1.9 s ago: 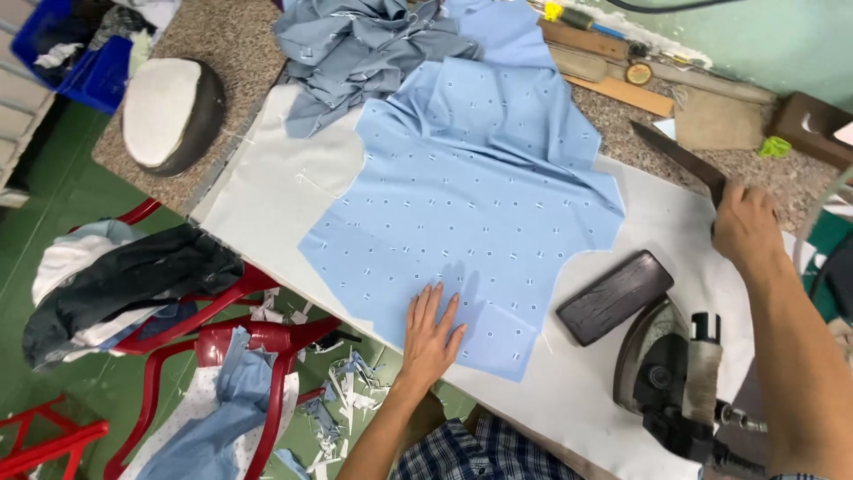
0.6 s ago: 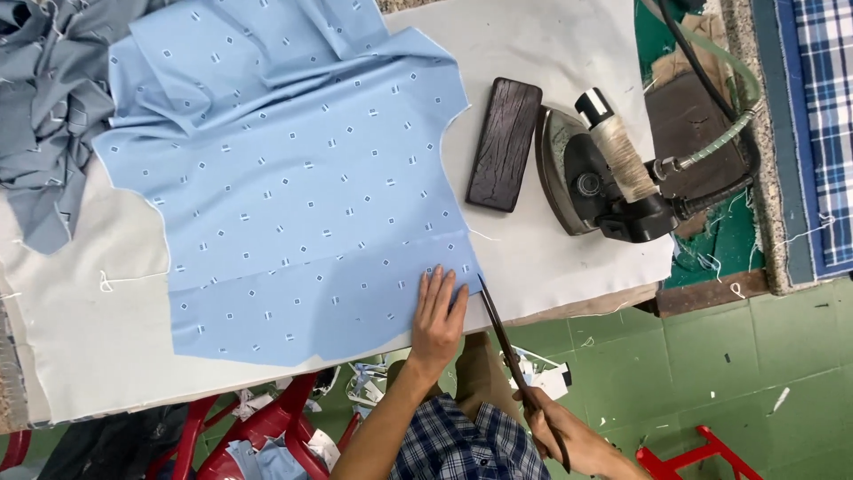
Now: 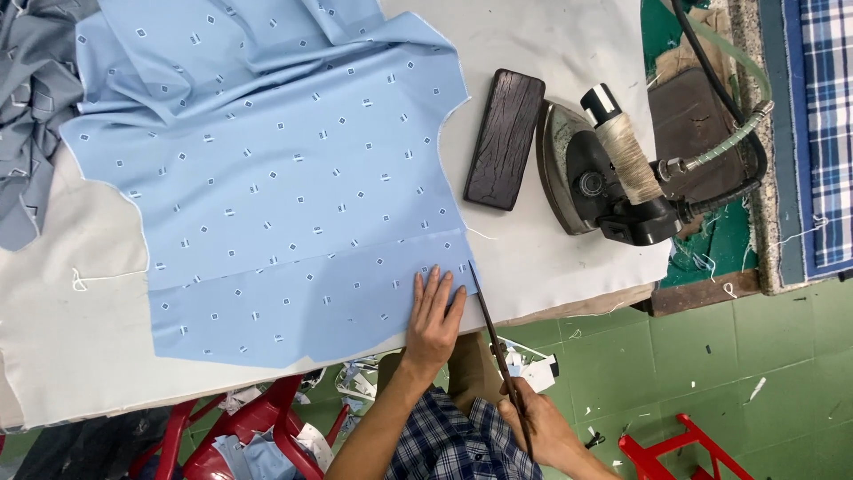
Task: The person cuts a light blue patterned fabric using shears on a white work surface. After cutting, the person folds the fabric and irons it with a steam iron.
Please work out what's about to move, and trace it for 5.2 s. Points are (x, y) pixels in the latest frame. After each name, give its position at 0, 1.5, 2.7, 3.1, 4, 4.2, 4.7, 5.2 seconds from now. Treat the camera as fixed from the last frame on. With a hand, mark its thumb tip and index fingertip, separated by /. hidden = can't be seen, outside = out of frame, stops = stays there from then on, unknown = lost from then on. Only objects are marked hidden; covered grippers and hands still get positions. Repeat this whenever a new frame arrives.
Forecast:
large dark tailor's shears: (498, 349) (480, 298) (487, 283) (495, 277) (338, 337) (240, 421) (228, 449) (193, 466)
dark wooden block: (504, 139) (504, 139) (504, 139) (503, 138) (257, 208) stops
left hand: (459, 296)/(464, 289) (462, 301)/(461, 293) (464, 307)/(457, 298) (457, 313)/(453, 301) (36, 241)/(18, 212) (105, 314)/(100, 305) (164, 339)/(178, 290) (117, 414)/(116, 404)
right hand: (498, 404)/(499, 403) (478, 338)/(473, 340) (488, 328)/(479, 325) (498, 326)/(492, 331) (318, 396)/(329, 378) outside/(247, 455) outside/(250, 479) outside

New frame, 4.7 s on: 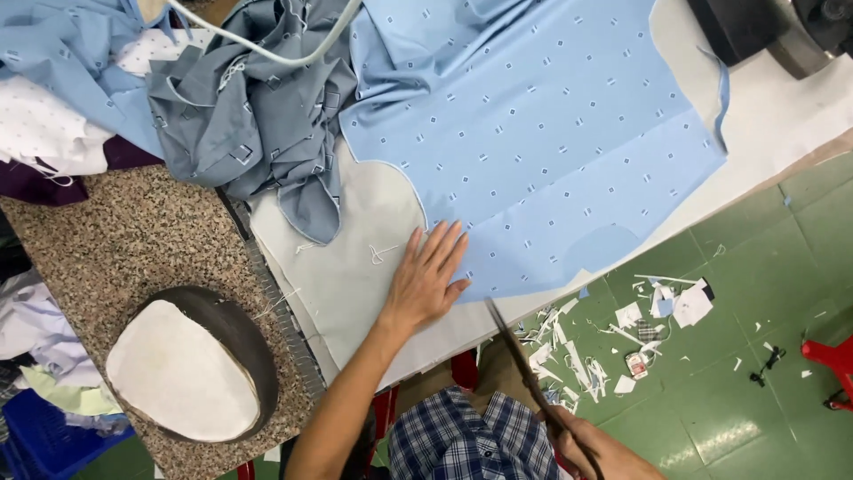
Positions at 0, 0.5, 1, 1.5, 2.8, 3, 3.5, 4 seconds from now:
large dark tailor's shears: (530, 380) (518, 393) (474, 363) (476, 367) (464, 327) (458, 311) (457, 301) (455, 284)
left hand: (471, 280)/(467, 236) (444, 361)/(440, 353) (433, 303)/(434, 297) (433, 302)/(433, 296) (440, 294)/(435, 293) stops
right hand: (559, 428)/(554, 406) (541, 445)/(523, 438) (488, 413)/(472, 412) (488, 419)/(488, 438) (476, 379)/(467, 385) (472, 360)/(455, 344) (472, 346)/(454, 341) (473, 323)/(455, 329)

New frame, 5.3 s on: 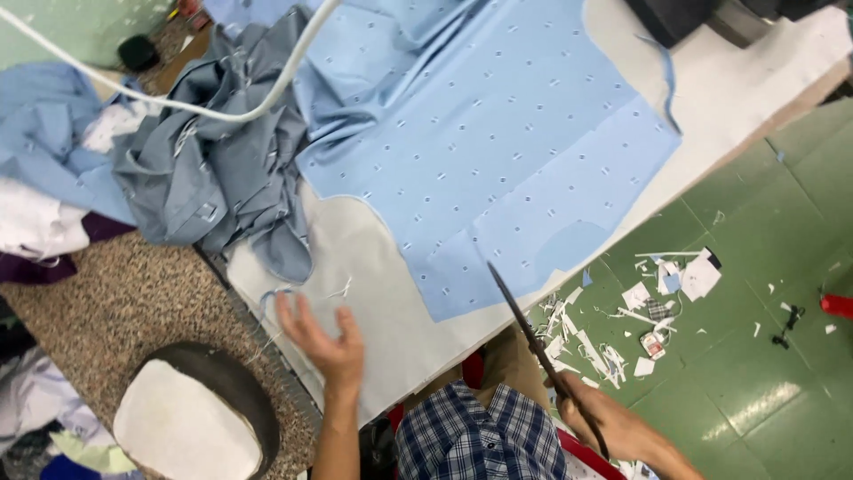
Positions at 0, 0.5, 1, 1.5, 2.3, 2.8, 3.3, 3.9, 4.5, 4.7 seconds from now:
large dark tailor's shears: (536, 345) (610, 352) (591, 367) (564, 347) (553, 320) (565, 300) (568, 292) (587, 269) (601, 246) (611, 232)
left hand: (338, 305)/(295, 293) (496, 247)/(479, 201) (564, 256)/(568, 219) (564, 273)/(574, 252) (561, 276)/(573, 264) (556, 279)/(570, 265) (556, 278)/(570, 265) (563, 276)/(575, 262) stops
right hand: (560, 405)/(543, 397) (617, 404)/(592, 393) (601, 425)/(592, 389) (578, 394)/(539, 387) (539, 341)/(517, 340) (552, 324)/(527, 328) (550, 315)/(527, 320) (567, 291)/(545, 293) (583, 268)/(556, 271) (594, 251)/(566, 261)

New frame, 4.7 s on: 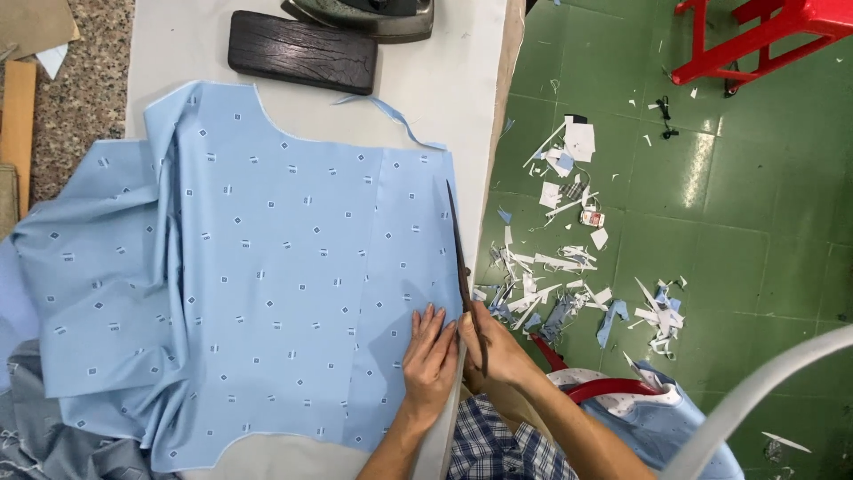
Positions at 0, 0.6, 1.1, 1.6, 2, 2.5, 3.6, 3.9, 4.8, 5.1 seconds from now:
large dark tailor's shears: (462, 272) (460, 246) (519, 226) (485, 215) (424, 188) (547, 156) (513, 247) (517, 243) (512, 238) (512, 226)
thin light blue fabric strip: hidden (457, 213) (501, 202) hidden hidden hidden hidden hidden hidden hidden
left hand: (454, 337)/(452, 323) (454, 334)/(454, 323) (461, 334)/(456, 323) (457, 341)/(447, 330) (371, 366)/(350, 372) (512, 301)/(503, 292) (468, 276)/(469, 262) (462, 273)/(469, 264) stops
right hand: (460, 315)/(453, 316) (457, 284)/(454, 277) (517, 234)/(490, 253) (510, 267)/(497, 253) (477, 202)/(465, 200) (592, 143)/(584, 138) (570, 233)/(567, 252) (567, 241)/(561, 250) (562, 237)/(558, 243) (561, 220)/(565, 221)

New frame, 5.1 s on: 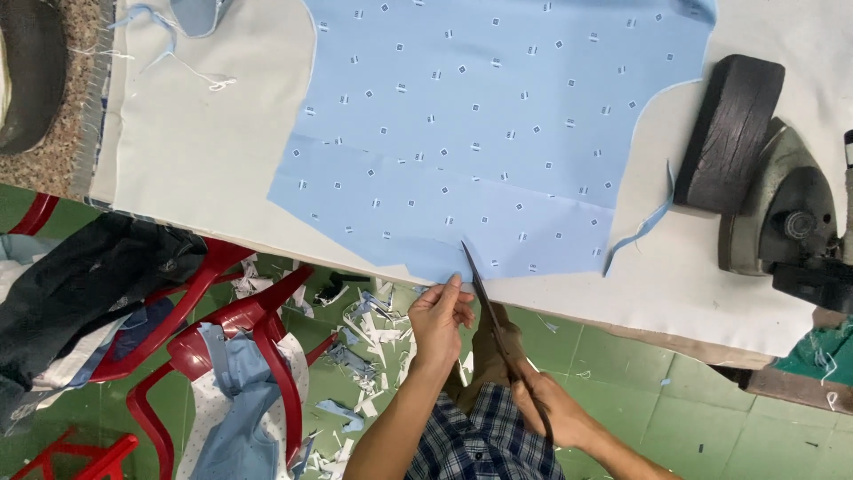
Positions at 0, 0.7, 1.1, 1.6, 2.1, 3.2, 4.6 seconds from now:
large dark tailor's shears: (500, 333) (527, 318) (550, 293) (529, 265) (537, 248) (519, 131) (331, 341)
left hand: (456, 278)/(462, 292) (458, 278)/(464, 287) (460, 278)/(467, 284) (462, 276)/(469, 280) (460, 274)/(471, 279) (452, 225)/(443, 157) (284, 200)/(292, 143)
right hand: (511, 388)/(500, 389) (554, 366)/(554, 379) (593, 330)/(581, 336) (574, 290)/(575, 302) (584, 267)/(591, 278) (540, 192)/(515, 198) (292, 389)/(288, 375)

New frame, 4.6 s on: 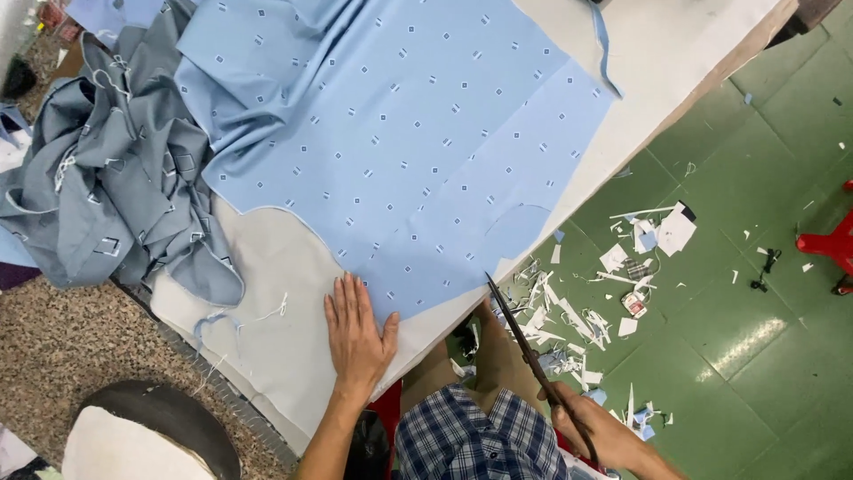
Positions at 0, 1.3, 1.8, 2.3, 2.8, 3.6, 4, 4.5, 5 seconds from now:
large dark tailor's shears: (529, 355) (505, 346) (494, 346) (467, 340) (457, 330) (464, 351) (530, 295) (503, 157) (558, 157)
left hand: (396, 315)/(358, 280) (432, 298)/(402, 251) (430, 300)/(400, 254) (425, 303)/(396, 255) (419, 306)/(391, 257) (409, 307)/(385, 260) (416, 303)/(388, 259) (416, 287)/(382, 264) (553, 231)/(500, 234)
right hand: (551, 409)/(534, 407) (511, 399)/(502, 402) (494, 396)/(484, 395) (452, 386)/(449, 397) (438, 373)/(428, 376) (460, 381)/(433, 360) (502, 341)/(498, 318) (544, 186)/(540, 189) (614, 138)/(604, 148)

